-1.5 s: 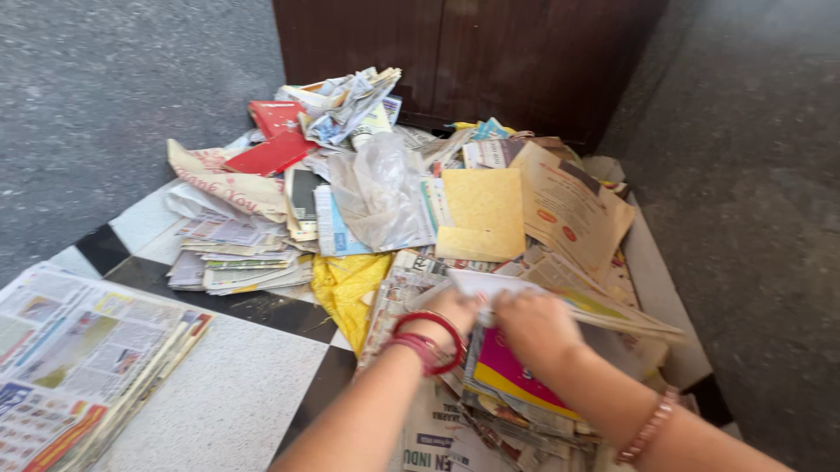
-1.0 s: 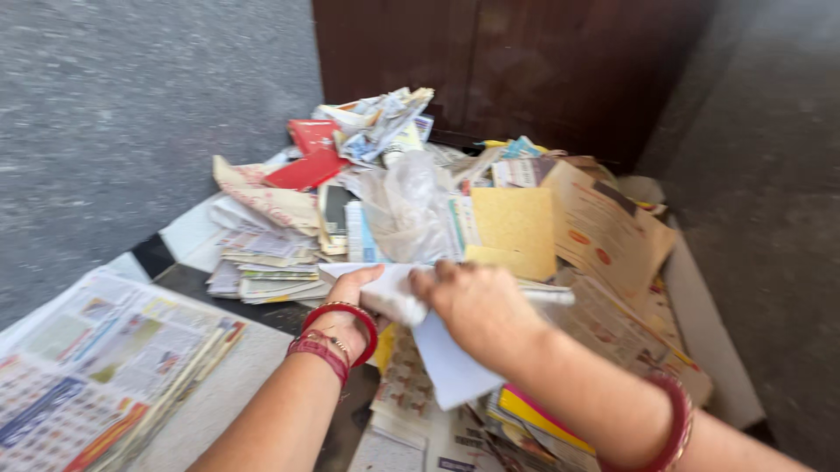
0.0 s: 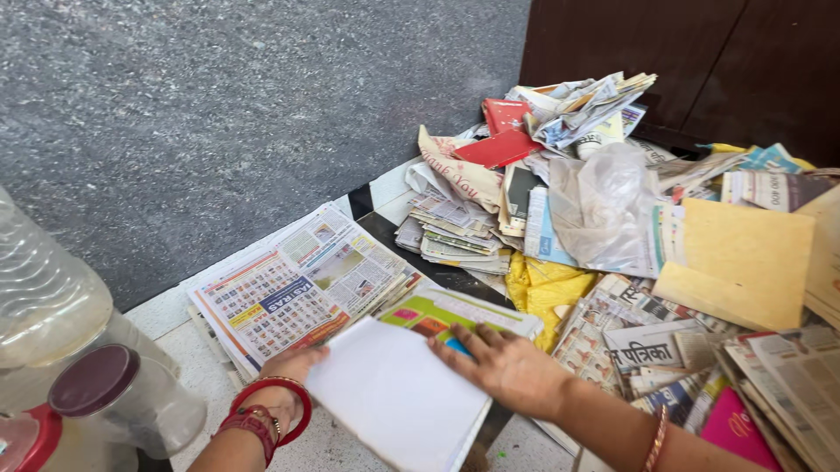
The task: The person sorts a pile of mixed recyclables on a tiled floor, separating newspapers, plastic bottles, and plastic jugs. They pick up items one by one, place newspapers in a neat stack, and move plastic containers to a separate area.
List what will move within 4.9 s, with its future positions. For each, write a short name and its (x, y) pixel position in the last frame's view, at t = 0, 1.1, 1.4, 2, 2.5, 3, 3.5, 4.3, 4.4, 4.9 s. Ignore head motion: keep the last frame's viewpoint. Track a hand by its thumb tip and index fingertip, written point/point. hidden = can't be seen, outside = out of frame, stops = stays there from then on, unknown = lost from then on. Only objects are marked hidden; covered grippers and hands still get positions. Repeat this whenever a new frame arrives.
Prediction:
green booklet with loose white sheet: (420, 374) (351, 437) (358, 436) (369, 447) (382, 447) (406, 447) (444, 400) stops
pink and green booklet: (738, 430) (738, 430) (738, 430) (738, 430) (738, 430) (738, 430) outside (747, 358) (766, 364) outside
left hand: (325, 344)/(325, 350) (300, 422)/(271, 445) (300, 423)/(267, 438) (311, 438)/(273, 454) (352, 441)/(327, 429) (416, 402)/(396, 389) (630, 391)/(624, 378) (640, 382)/(644, 382) (656, 378)/(659, 377) (702, 362)/(697, 346)
right hand: (482, 365)/(433, 335) (399, 454)/(353, 427) (400, 455)/(354, 426) outside/(357, 448) outside/(364, 471) (470, 448)/(461, 421) (698, 403)/(687, 398) (708, 395)/(709, 393) (741, 368)/(735, 365) outside/(832, 320)

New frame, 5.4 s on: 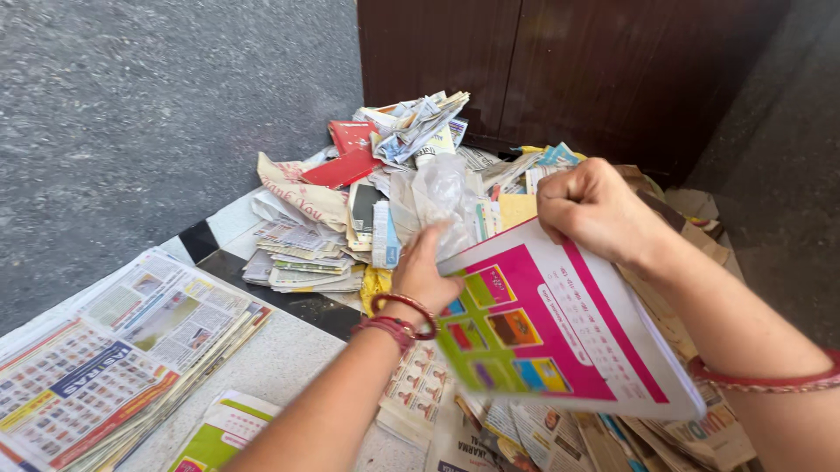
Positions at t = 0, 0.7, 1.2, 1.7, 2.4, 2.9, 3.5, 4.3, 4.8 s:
pink and green booklet: (558, 321) (347, 369) (263, 451) outside outside outside (230, 461) stops
folded Sunday newspaper: (630, 350) (630, 350) (630, 350) (630, 350) (630, 350) (630, 350) (630, 350) (643, 368) (644, 359)
left hand: (456, 276)/(446, 231) (298, 325)/(309, 316) (212, 418)/(218, 403) (188, 464)/(194, 452) outside (226, 452)/(207, 439) (473, 369)/(464, 350) (555, 386)/(547, 369) (536, 369)/(543, 349)
right hand: (551, 215)/(564, 237) (421, 289)/(424, 295) (346, 402)/(357, 397) (319, 440)/(342, 413) (311, 455)/(337, 446) (299, 449)/(328, 429) (505, 345)/(509, 347) (575, 367)/(594, 364) (590, 363)/(589, 364)

